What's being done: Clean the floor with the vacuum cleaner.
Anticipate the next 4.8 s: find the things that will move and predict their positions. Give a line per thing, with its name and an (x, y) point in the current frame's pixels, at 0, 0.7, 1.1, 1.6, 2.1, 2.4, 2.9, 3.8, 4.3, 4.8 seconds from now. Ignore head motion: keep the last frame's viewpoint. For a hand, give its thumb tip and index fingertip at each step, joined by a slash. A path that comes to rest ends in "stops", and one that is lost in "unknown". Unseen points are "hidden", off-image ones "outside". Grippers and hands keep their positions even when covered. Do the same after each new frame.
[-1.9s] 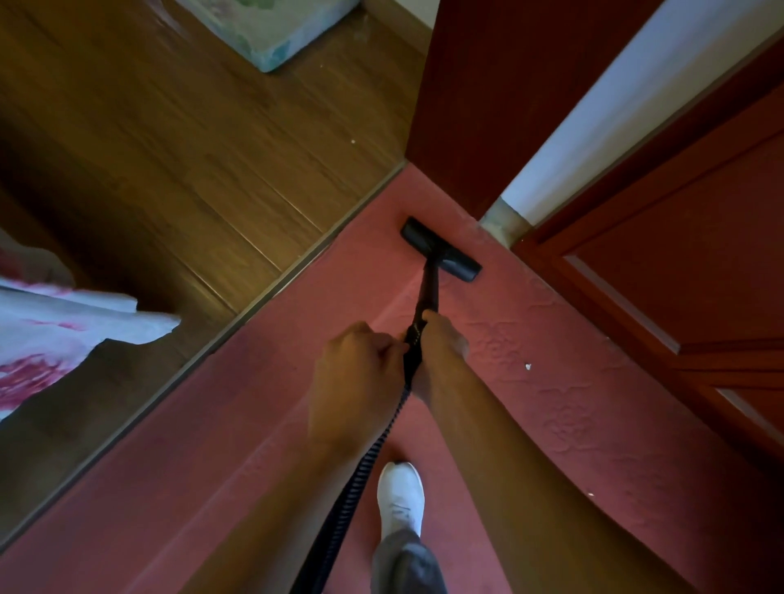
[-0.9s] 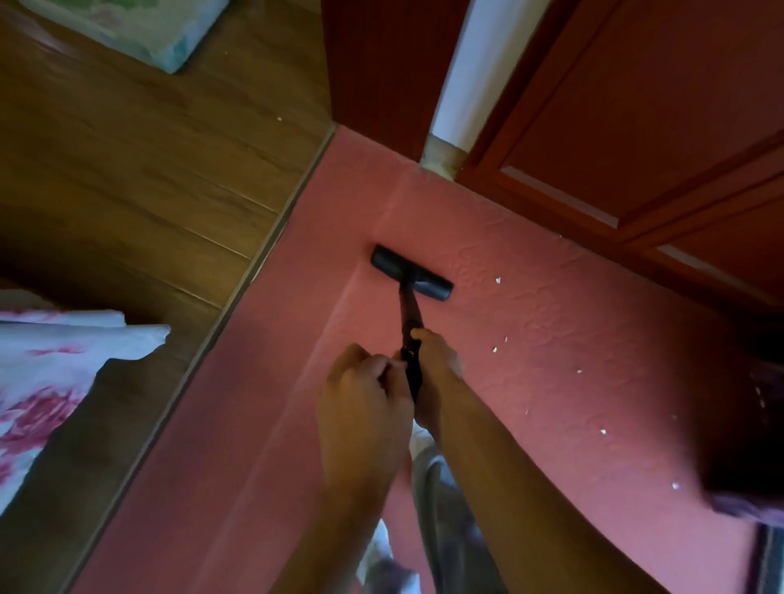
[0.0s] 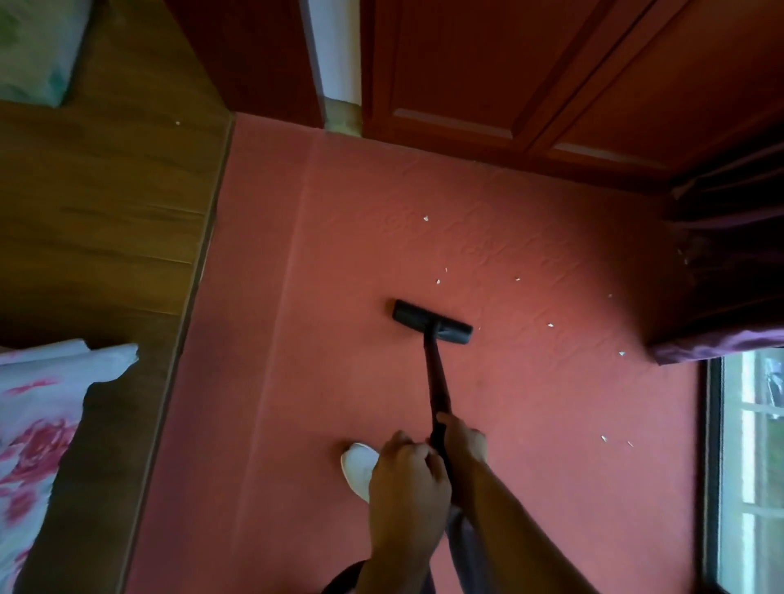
black vacuum wand with floor nozzle and hose: (436, 375) (493, 332) (510, 355) (549, 425) (546, 424) (542, 407) (506, 359) (464, 277) (484, 301) (480, 259)
left hand: (428, 440)/(438, 454) (500, 401)/(511, 415) (520, 434)/(530, 446) (558, 522)/(562, 529) (568, 533)/(576, 541) (542, 490)/(546, 518) (511, 436)/(522, 448) (481, 350)/(486, 342) (504, 374)/(514, 370) (500, 332)/(501, 315)
right hand: (436, 414)/(421, 439) (491, 371)/(485, 381) (498, 395)/(491, 408) (541, 476)/(534, 491) (538, 463)/(536, 475) (533, 441)/(526, 448) (494, 380)/(490, 387) (462, 305)/(456, 317) (480, 335)/(473, 349) (471, 286)/(470, 295)

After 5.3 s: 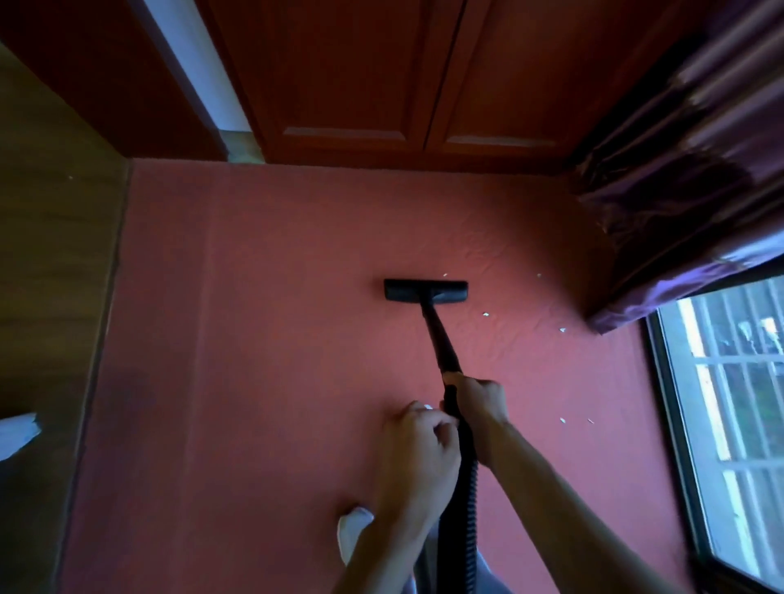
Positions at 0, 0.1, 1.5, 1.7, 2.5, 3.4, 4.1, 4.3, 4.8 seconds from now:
black vacuum wand with floor nozzle and hose: (440, 339) (454, 356) (522, 300) (530, 348) (549, 332) (585, 401) (630, 514) (669, 504) (701, 542)
left hand: (444, 421)/(463, 426) (460, 438)/(478, 445) (526, 385)/(530, 361) (518, 435)/(533, 436) (533, 389)/(533, 406) (560, 462)/(549, 478) (609, 564)/(601, 574) (652, 558)/(646, 560) outside
right hand: (444, 384)/(441, 395) (455, 396)/(454, 407) (508, 341)/(507, 349) (511, 397)/(505, 406) (529, 369)/(524, 380) (550, 432)/(545, 445) (593, 530)/(591, 539) (630, 518)/(629, 528) (648, 553)/(641, 562)

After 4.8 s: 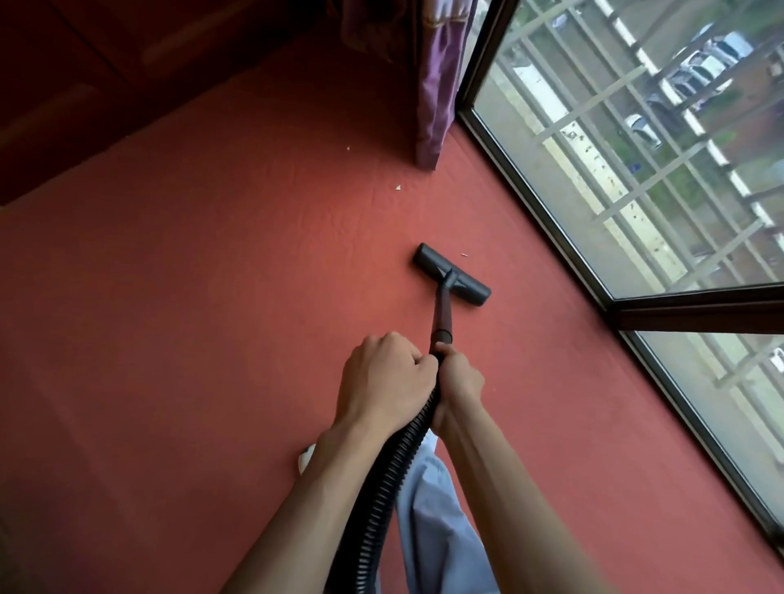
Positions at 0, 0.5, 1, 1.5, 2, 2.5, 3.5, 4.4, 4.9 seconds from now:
black vacuum wand with floor nozzle and hose: (442, 315) (483, 282) (481, 316) (496, 471) (560, 483) (562, 503) outside outside (640, 432)
left hand: (425, 359)/(418, 381) (454, 337)/(459, 349) (452, 393)/(463, 380) (434, 511)/(458, 539) (526, 516)/(512, 528) (530, 536)/(526, 554) outside outside (593, 484)/(616, 514)
right hand: (429, 349)/(427, 360) (465, 315)/(461, 326) (459, 344)/(459, 352) (453, 484)/(451, 494) (517, 490)/(520, 499) (508, 507)/(505, 517) outside outside (590, 447)/(583, 461)

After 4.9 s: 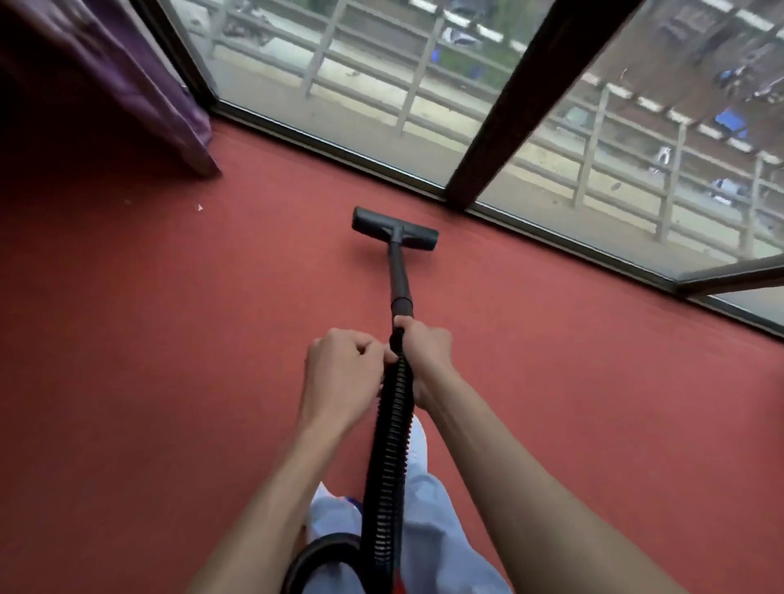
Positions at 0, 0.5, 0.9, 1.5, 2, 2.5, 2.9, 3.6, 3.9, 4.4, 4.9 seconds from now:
black vacuum wand with floor nozzle and hose: (399, 282) (116, 318) (78, 295) (66, 220) (36, 189) outside outside outside outside outside outside
left hand: (369, 352)/(397, 363) (91, 383)/(130, 378) (73, 360)/(103, 359) (84, 281)/(74, 301) (39, 247)/(67, 242) outside outside outside outside outside outside
right hand: (388, 322)/(391, 337) (166, 334)/(176, 345) (144, 316)/(150, 325) (131, 256)/(130, 268) (100, 226)/(100, 236) (52, 268)/(53, 278) (6, 227)/(12, 235) outside outside outside outside

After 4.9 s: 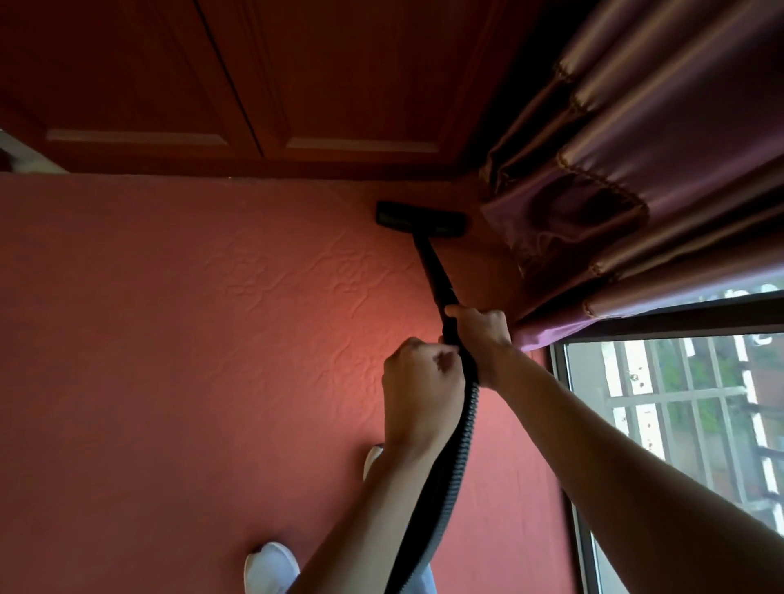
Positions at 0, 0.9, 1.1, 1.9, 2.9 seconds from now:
black vacuum wand with floor nozzle and hose: (437, 276) (239, 315) (182, 307) (32, 304) outside
left hand: (443, 358)/(453, 382) (203, 384)/(231, 394) (131, 377)/(181, 379) outside/(12, 377) outside
right hand: (444, 313)/(445, 328) (254, 349)/(255, 362) (218, 336)/(216, 345) (122, 316)/(108, 325) (37, 238)/(53, 251)

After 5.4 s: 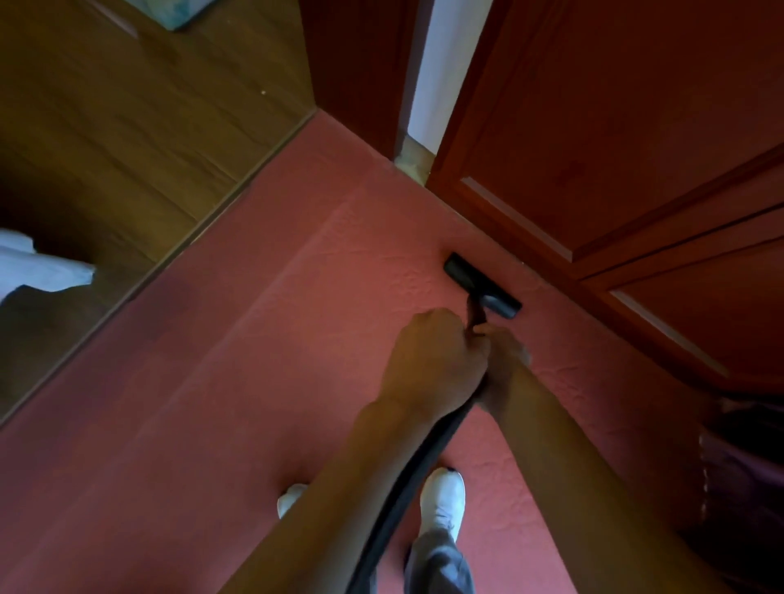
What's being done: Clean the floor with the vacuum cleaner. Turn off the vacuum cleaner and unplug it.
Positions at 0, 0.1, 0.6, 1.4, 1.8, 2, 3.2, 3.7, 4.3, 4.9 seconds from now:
black vacuum wand with floor nozzle and hose: (477, 314) (440, 327) (371, 281) (196, 289) (39, 389) outside outside outside outside outside
left hand: (477, 331)/(455, 361) (445, 355)/(412, 395) (368, 338)/(374, 355) (235, 365)/(255, 375) (134, 414)/(106, 476) outside outside outside outside outside
right hand: (468, 334)/(460, 332) (437, 356)/(433, 362) (391, 313)/(398, 315) (260, 317)/(261, 324) (187, 362)/(206, 365) (63, 513)/(100, 518) outside outside outside outside

